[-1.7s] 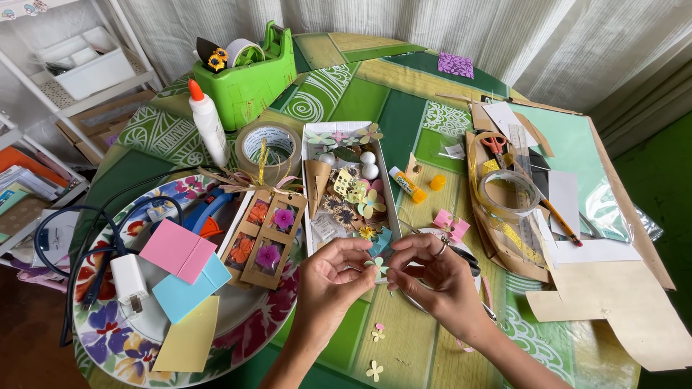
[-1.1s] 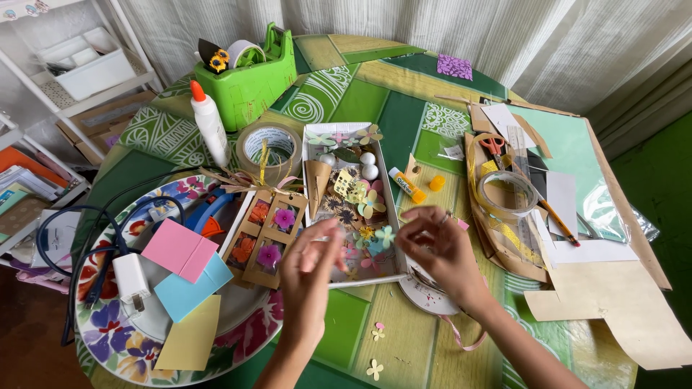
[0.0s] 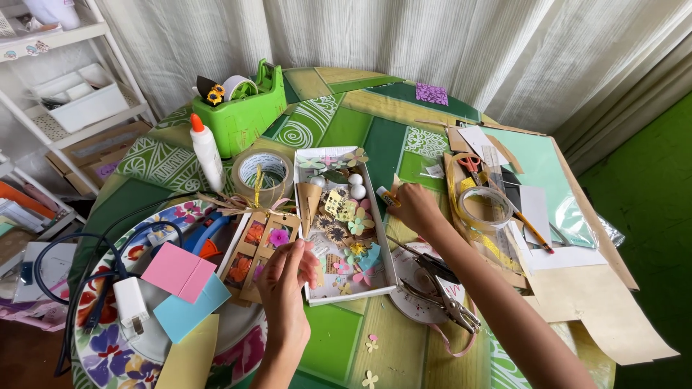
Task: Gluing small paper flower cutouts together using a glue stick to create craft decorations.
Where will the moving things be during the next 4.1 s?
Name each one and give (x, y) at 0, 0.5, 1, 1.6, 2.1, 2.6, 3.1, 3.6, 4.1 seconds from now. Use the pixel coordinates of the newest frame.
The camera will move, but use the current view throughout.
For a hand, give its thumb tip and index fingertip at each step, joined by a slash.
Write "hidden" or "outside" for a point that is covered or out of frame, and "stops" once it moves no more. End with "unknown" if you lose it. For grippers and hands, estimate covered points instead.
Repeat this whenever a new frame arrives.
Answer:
light green paper flower: (360, 221) (360, 221) (360, 221) (360, 221) (360, 221) (360, 221) (357, 266) (359, 273) (363, 273)
yellow glue stick: (389, 198) (418, 214) stops
white cardboard box of craft decorations: (341, 223) (341, 223) (343, 220) (348, 251) stops
left hand: (300, 244)/(314, 249) (311, 246)/(313, 257) (353, 290)/(345, 298) (355, 305)/(358, 302) (331, 289)/(349, 257) (349, 293)/(354, 286) (349, 275)/(353, 272) (355, 277)/(341, 264) (365, 283)/(366, 277)
right hand: (389, 211)/(401, 205) (413, 225)/(418, 225) (438, 232)/(432, 221) (407, 301)/(395, 295) (399, 310)/(382, 293) (403, 307)/(384, 294) (399, 294)/(383, 285) (369, 273)/(363, 255) (375, 282)/(369, 272)

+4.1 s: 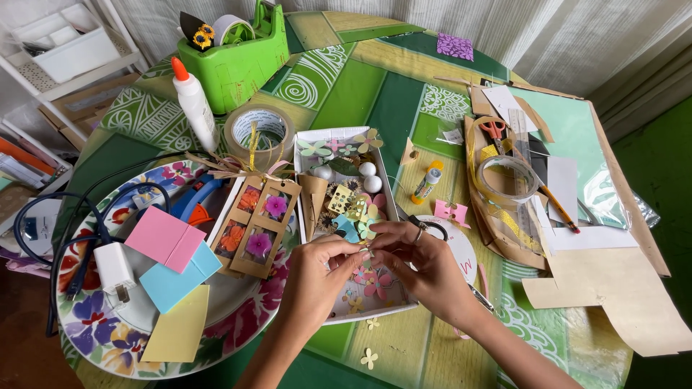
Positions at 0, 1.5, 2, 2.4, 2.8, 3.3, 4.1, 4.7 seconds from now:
light green paper flower: (364, 249) (355, 232) (354, 232) (355, 233) (356, 233) (378, 259) (378, 256) (371, 252)
yellow glue stick: (426, 186) (426, 186) (426, 186) (426, 186) (426, 186) (426, 186) (426, 186) (447, 202)
left hand: (367, 258)/(367, 252) (350, 238)/(354, 233) (348, 238)/(352, 234) (349, 239)/(354, 233) (350, 241)/(355, 233) (379, 259)/(390, 270) (373, 259)/(379, 252) (366, 254)/(370, 248)
right hand: (378, 258)/(372, 247) (370, 290)/(371, 280) (358, 288)/(358, 280) (357, 287)/(373, 283) (385, 262)/(384, 263) (385, 260)/(381, 254) (441, 200)/(455, 161) (448, 214)/(434, 186)

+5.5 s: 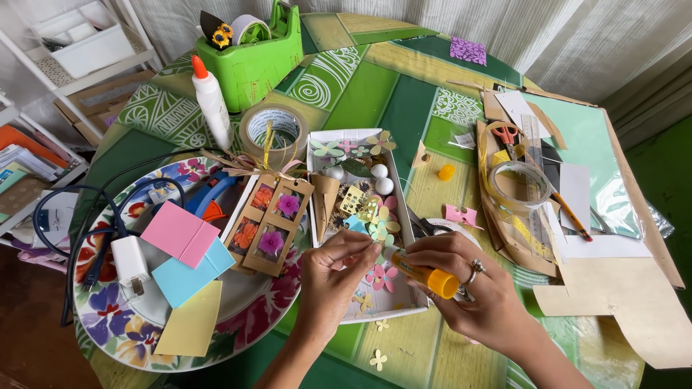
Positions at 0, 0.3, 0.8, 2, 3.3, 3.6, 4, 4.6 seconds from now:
light green paper flower: (386, 250) (389, 248) (389, 256) (387, 260) (386, 246) (385, 252) (379, 243) (363, 249)
yellow glue stick: (424, 272) (421, 271) (421, 272) (463, 187) (467, 185) (467, 185) (466, 184) (473, 182)
left hand: (379, 252)/(384, 246) (381, 252)/(387, 249) (384, 255)/(389, 251) (383, 264)/(387, 256) (379, 253)/(375, 276) (381, 254)/(381, 253) (366, 248)/(362, 272) (349, 254)/(357, 225)
right hand: (413, 286)/(410, 261) (412, 280)/(408, 258) (421, 276)/(413, 258) (462, 198)/(475, 185) (467, 195)/(479, 182) (467, 194)/(479, 182) (466, 193)/(479, 182) (474, 187)/(474, 163)

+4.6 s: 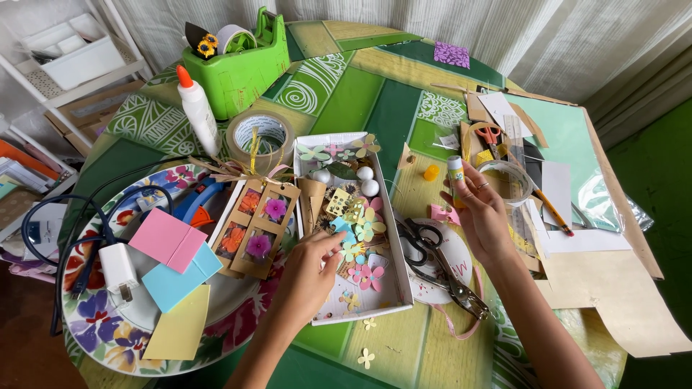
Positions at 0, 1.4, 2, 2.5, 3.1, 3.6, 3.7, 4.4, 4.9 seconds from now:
yellow glue stick: (457, 182) (424, 191) stops
left hand: (337, 256)/(344, 226) (307, 252)/(324, 222) (316, 253)/(332, 230) (336, 249)/(339, 234) (344, 264)/(349, 255) (358, 274)/(356, 265) (346, 275)/(356, 264) (349, 275)/(348, 262) (351, 258)/(351, 260)
right hand: (458, 186)/(457, 162) (424, 201)/(433, 186) (414, 238)/(405, 218) (371, 281)/(363, 250) (371, 285)/(362, 250) (377, 253)/(367, 245) (374, 252)/(366, 244) (372, 269)/(355, 255) (376, 259)/(373, 255)

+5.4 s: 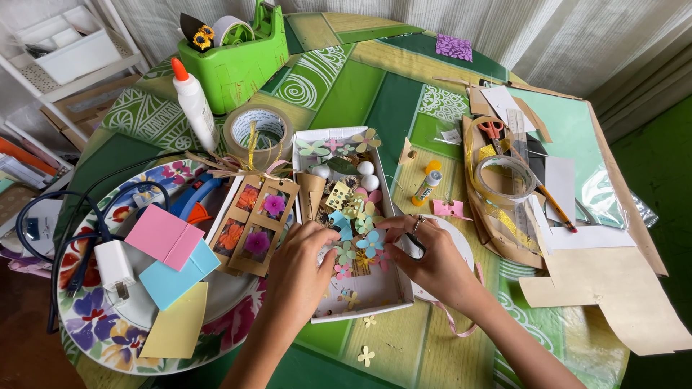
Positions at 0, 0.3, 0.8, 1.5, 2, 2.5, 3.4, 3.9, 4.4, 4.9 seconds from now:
light green paper flower: (345, 253) (347, 258) (353, 239) (371, 257) (372, 256) (374, 257) (368, 258) (372, 250) (366, 258) (371, 256)
left hand: (333, 251)/(335, 237) (339, 271)/(347, 244) (346, 246)/(352, 236) (365, 259)/(375, 250) (373, 262)/(377, 265) (372, 263)/(373, 269) (367, 263)/(374, 260) (362, 255)/(368, 259) (370, 265)/(368, 261) (367, 258)/(372, 257)
right hand: (388, 249)/(379, 227) (389, 244)/(376, 223) (386, 245)/(377, 228) (378, 254)/(369, 248) (380, 254)/(378, 254) (379, 253)/(379, 255) (378, 259)/(375, 257) (383, 249)/(383, 250) (376, 260)/(373, 258) (378, 260)/(372, 245)

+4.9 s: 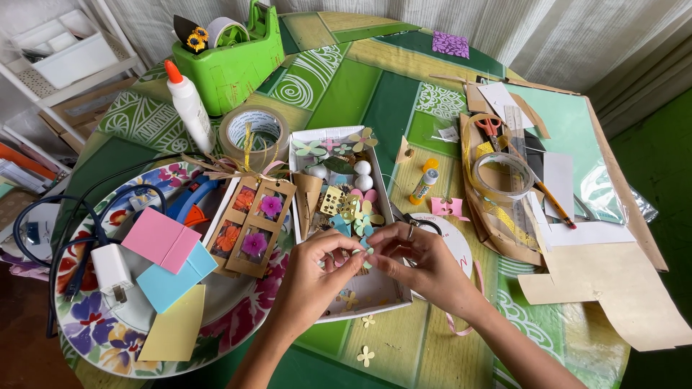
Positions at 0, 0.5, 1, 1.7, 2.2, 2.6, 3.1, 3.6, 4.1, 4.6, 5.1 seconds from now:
light green paper flower: (365, 256) (363, 254) (370, 209) stops
white cardboard box of craft decorations: (345, 223) (345, 223) (345, 223) (349, 198) (339, 174) stops
left hand: (363, 258)/(368, 257) (359, 260)/(365, 254) (338, 235)/(336, 248) (349, 285)/(349, 279) (341, 240)/(338, 225) (342, 239)/(339, 228) (344, 241)/(342, 233) stops
right hand: (374, 260)/(368, 244) (377, 253)/(373, 257) (389, 242)/(399, 225) (403, 224)/(395, 202) (407, 274)/(364, 265) (362, 300)/(323, 277) (362, 308)/(332, 278) (351, 311)/(322, 277) (347, 312)/(321, 281) (350, 312)/(322, 281) (329, 315)/(322, 285)

